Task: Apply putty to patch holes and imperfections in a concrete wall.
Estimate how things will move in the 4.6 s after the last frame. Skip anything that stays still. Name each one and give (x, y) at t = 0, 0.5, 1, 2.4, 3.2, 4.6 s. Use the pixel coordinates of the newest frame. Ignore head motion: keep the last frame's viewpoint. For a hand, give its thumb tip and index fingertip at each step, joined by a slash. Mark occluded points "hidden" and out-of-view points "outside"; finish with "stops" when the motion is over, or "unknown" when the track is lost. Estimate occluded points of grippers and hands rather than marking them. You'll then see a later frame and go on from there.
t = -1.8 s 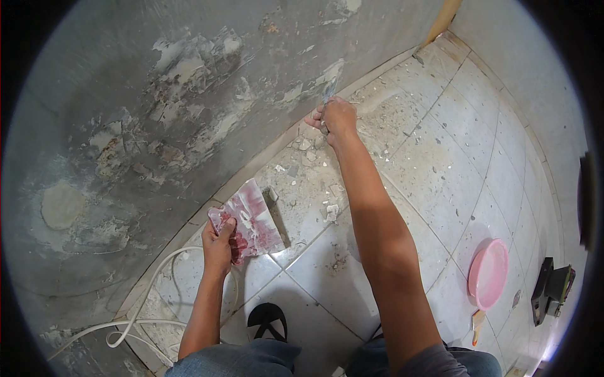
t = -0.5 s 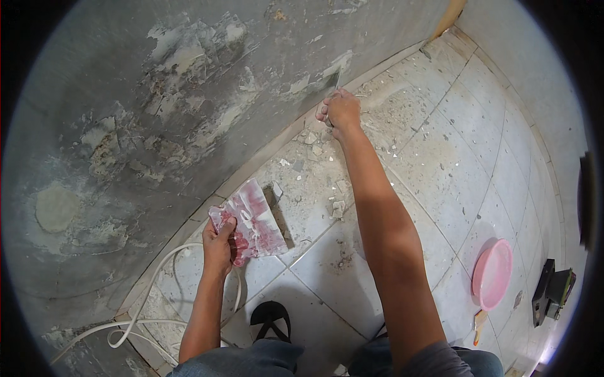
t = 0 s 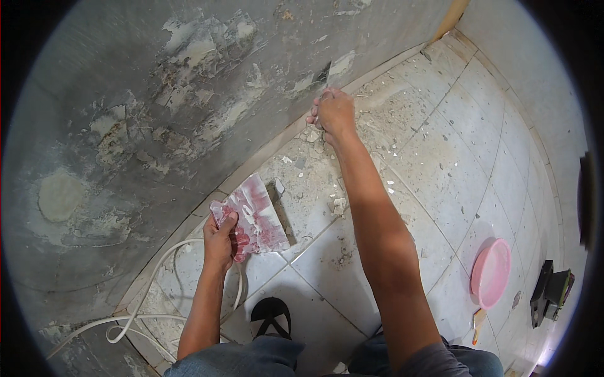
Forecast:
metal putty knife with wooden handle: (325, 81) (349, 90) (338, 84) (370, 190) (395, 252) (417, 251)
wide red plastic scraper smeared with putty: (251, 219) (251, 218) (249, 218) (279, 213) (326, 242) (358, 247)
left hand: (235, 213)/(235, 212) (234, 212)/(233, 211) (232, 213)/(233, 212) (260, 204)/(262, 201) (319, 229)/(323, 227) (348, 232)/(352, 229)
right hand: (323, 92)/(320, 89) (350, 97)/(346, 94) (342, 87)/(338, 86) (379, 187)/(364, 188) (406, 269)/(400, 254) (426, 262)/(416, 259)

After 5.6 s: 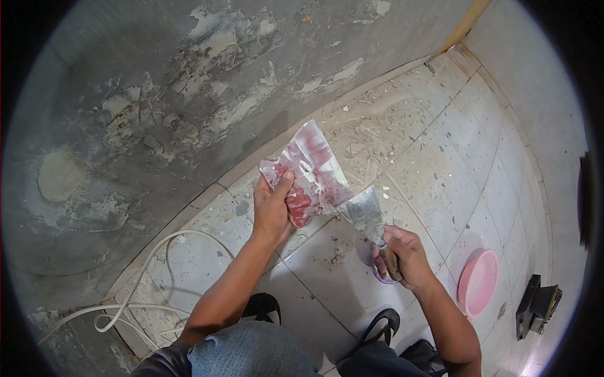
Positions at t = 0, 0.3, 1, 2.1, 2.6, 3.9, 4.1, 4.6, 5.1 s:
metal putty knife with wooden handle: (376, 236) (363, 226) (361, 125) (308, 91) (336, 94) (341, 193) (346, 206) (327, 212) (340, 177)
wide red plastic scraper smeared with putty: (307, 175) (315, 187) (285, 202) (269, 209) (264, 212) (255, 188) (248, 174) (275, 182) (277, 192)
left hand: (291, 173)/(293, 167) (305, 190)/(306, 185) (271, 196)/(272, 197) (253, 203)/(255, 199) (248, 204)/(250, 200) (236, 175)/(240, 170) (232, 170)/(234, 163) (262, 185)/(264, 180) (264, 195)/(265, 189)
right hand: (387, 237)/(376, 242) (373, 229)/(362, 231) (365, 128)/(356, 127) (299, 95)/(294, 97) (338, 100)/(329, 103) (365, 201)/(343, 193) (356, 212)/(346, 211) (339, 214)/(327, 217) (347, 181)/(334, 181)

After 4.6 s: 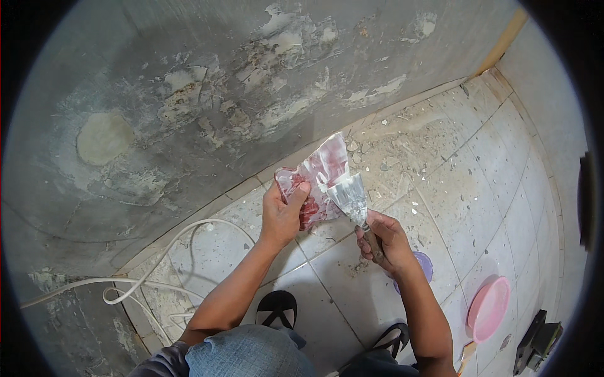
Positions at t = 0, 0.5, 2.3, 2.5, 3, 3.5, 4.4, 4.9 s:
metal putty knife with wooden handle: (360, 219) (376, 186) (381, 106) (366, 108) (379, 112) (385, 119) (350, 132) (277, 189)
wide red plastic scraper smeared with putty: (316, 183) (315, 194) (287, 206) (291, 207) (289, 209) (289, 210) (290, 210) (303, 191)
left hand: (304, 184)/(305, 180) (303, 194)/(304, 189) (274, 199)/(274, 201) (278, 199)/(279, 200) (277, 200)/(278, 200) (276, 200)/(277, 200) (278, 199)/(278, 200) (285, 205)/(287, 204)
right hand: (371, 221)/(359, 223) (382, 190)/(370, 189) (378, 113)/(371, 115) (368, 117)/(360, 120) (381, 119)/(374, 120) (389, 124)/(383, 124) (352, 137)/(346, 138) (288, 192)/(277, 195)

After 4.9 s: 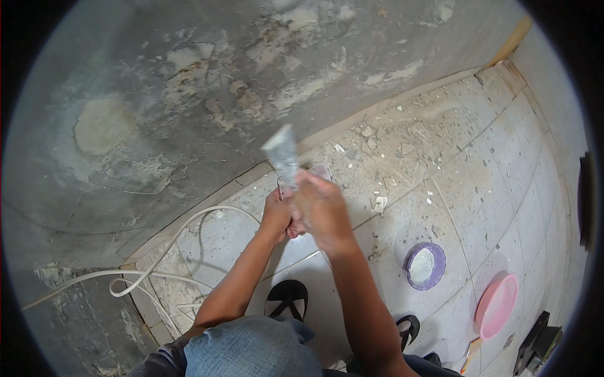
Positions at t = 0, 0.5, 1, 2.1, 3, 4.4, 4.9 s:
metal putty knife with wooden handle: (289, 175) (289, 150) (244, 186) (178, 223) (199, 219) (377, 86) (385, 94)
wide red plastic scraper smeared with putty: (315, 177) (304, 230) (337, 210) (321, 211) (329, 207) (305, 199) (306, 200)
left hand: (297, 191)/(299, 190) (306, 192)/(308, 191) (317, 200)/(296, 196) (311, 198)/(314, 195) (310, 200)/(311, 196) (288, 187)/(292, 186) (289, 188)/(293, 188)
right hand: (301, 178)/(289, 182) (290, 158)/(283, 162) (251, 182)/(243, 183) (183, 215)/(175, 220) (206, 215)/(196, 218) (368, 91)/(365, 92) (382, 99)/(378, 97)

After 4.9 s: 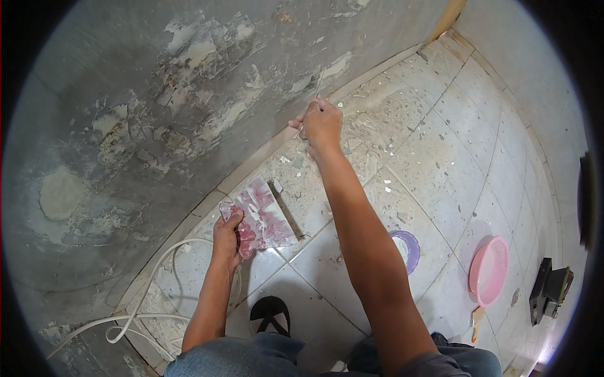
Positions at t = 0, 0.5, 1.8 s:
metal putty knife with wooden handle: (315, 95) (323, 96) (263, 133)
right hand: (312, 101)/(309, 100) (316, 105)/(309, 104) (266, 144)/(263, 136)

